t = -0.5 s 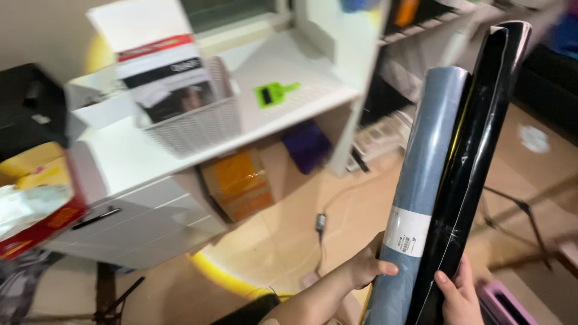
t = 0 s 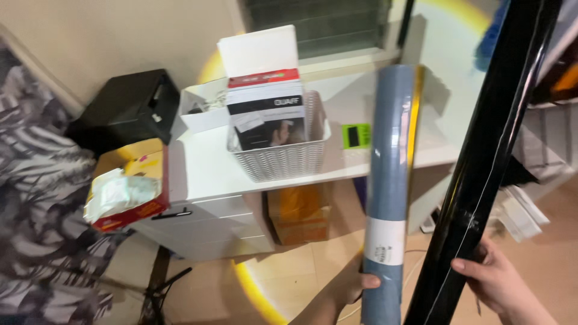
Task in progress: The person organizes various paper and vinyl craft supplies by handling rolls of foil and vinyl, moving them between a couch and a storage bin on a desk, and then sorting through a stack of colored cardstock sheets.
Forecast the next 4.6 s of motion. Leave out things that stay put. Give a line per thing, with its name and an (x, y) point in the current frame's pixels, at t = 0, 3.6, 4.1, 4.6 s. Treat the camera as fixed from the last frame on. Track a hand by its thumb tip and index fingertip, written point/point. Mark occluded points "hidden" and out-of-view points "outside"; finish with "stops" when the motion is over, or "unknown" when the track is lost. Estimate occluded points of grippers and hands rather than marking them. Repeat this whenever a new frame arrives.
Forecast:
black vinyl roll: (483, 162) (357, 47) (336, 40) (282, 50)
blue vinyl roll with white label: (388, 199) (230, 178) (234, 175) (238, 172)
gold foil roll: (411, 153) (245, 168) (249, 165) (252, 162)
left hand: (380, 287)/(390, 258) (271, 226)/(268, 215) unknown
right hand: (455, 269)/(453, 240) (353, 34)/(374, 49) (313, 116)/(323, 94) (299, 142)/(307, 121)

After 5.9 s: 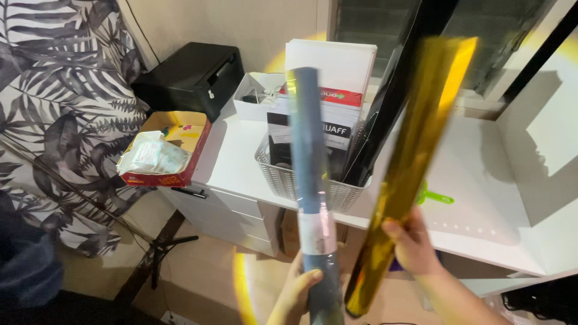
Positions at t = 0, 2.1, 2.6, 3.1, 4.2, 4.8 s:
black vinyl roll: (399, 86) (399, 86) (399, 86) (399, 86) (397, 60) (406, 64)
blue vinyl roll with white label: (313, 199) hidden hidden (339, 175) (478, 44) hidden
gold foil roll: (408, 176) (379, 68) (385, 62) (396, 53) stops
right hand: (390, 226)/(390, 217) (369, 131)/(370, 136) (360, 150)/(365, 144) (416, 210)/(393, 178) (445, 73)/(464, 61) (362, 131)/(371, 114)

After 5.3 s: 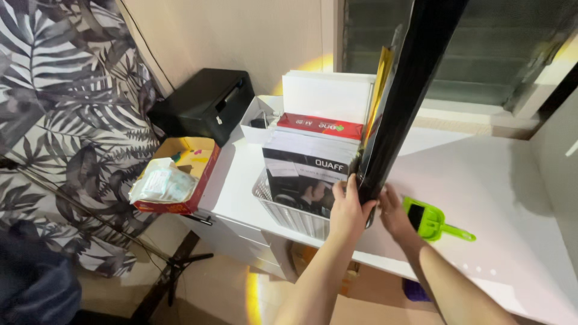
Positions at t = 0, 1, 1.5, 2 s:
white plastic basket of paper packs: (307, 200) (318, 190) (391, 168) (444, 144)
green mini dustpan with brush: (428, 220) (456, 225) (378, 208) (443, 175)
left hand: (374, 210)/(352, 182) (272, 201)/(273, 198) (347, 188)/(339, 182) (398, 160)/(383, 158)
right hand: (378, 192)/(382, 184) (454, 266)/(459, 264) (416, 221)/(415, 199) (480, 199)/(474, 178)

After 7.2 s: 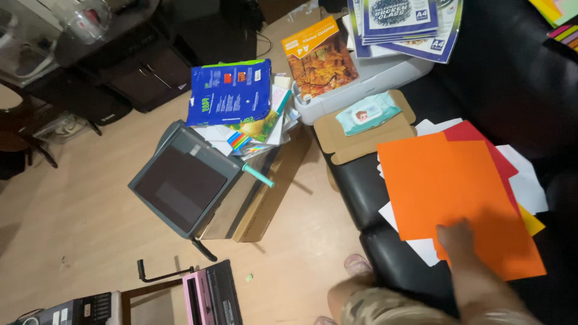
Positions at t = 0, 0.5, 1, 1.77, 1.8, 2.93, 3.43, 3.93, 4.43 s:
orange cardstock sheet: (423, 187) (423, 187) (423, 187) (423, 187) (423, 187) (432, 194) (465, 260) (421, 301) (411, 306)
right hand: (442, 232)/(458, 227) (435, 244)/(438, 217) (498, 302)/(492, 276) (487, 279)/(483, 258) (484, 269)/(481, 250) (433, 235)/(423, 219) (469, 278)/(458, 270) (463, 285)/(451, 280) (457, 248)/(450, 236)

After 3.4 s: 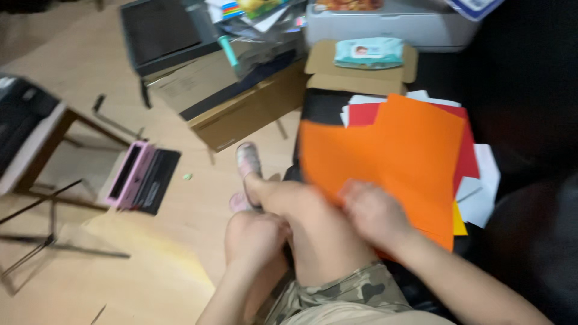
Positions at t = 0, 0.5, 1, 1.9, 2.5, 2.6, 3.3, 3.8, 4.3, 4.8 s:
orange cardstock sheet: (348, 172) (286, 203) (275, 204) (219, 224) (203, 253) (202, 246) (191, 206) (214, 207) (216, 205) (208, 227)
orange cardstock sheet: (417, 158) (417, 158) (405, 167) (272, 220) (282, 229) (275, 204) (280, 190) (270, 213) (267, 210) hidden
orange cardstock sheet: hidden hidden hidden (387, 163) (387, 163) (387, 163) (387, 163) (391, 160) (396, 162) (253, 198)
left hand: (276, 207)/(274, 197) (255, 233)/(252, 211) (243, 239)/(241, 218) (238, 240)/(233, 222) (217, 244)/(224, 226) (207, 253)/(219, 233) (220, 235)/(219, 222) (224, 243)/(223, 231) stops
right hand: (349, 211)/(344, 202) (343, 225)/(337, 221) (373, 214)/(374, 201) (273, 298)/(277, 290) (315, 200)/(316, 186) (326, 202)/(326, 182) (314, 198)/(316, 185) (348, 207)/(358, 187) (373, 192)/(373, 184) (267, 293)/(266, 286)

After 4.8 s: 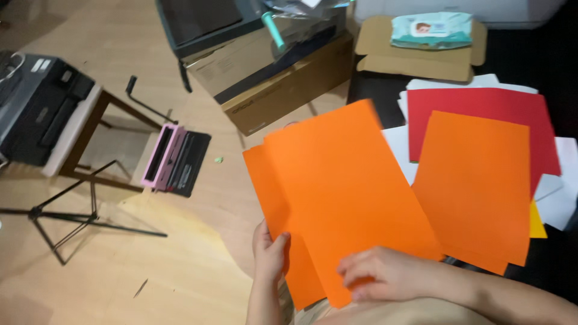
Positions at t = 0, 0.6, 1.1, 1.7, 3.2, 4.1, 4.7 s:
orange cardstock sheet: (282, 221) (272, 222) (266, 200) hidden hidden hidden hidden
orange cardstock sheet: (350, 199) (342, 208) (342, 206) (322, 216) (327, 216) (303, 214) hidden
orange cardstock sheet: (474, 188) (474, 188) (474, 188) (472, 188) (491, 168) (374, 185) (357, 217)
left hand: (289, 238)/(286, 225) (288, 240)/(280, 222) (290, 244)/(283, 224) (279, 243)/(262, 222) (288, 244)/(273, 221) (294, 242)/(287, 229) (300, 249)/(282, 222)
right hand: (354, 296)/(348, 286) (394, 204)/(400, 183) (387, 216)/(389, 193) (412, 237)/(417, 210) (444, 213)/(440, 209) (376, 272)/(360, 259) (407, 190)/(407, 188)

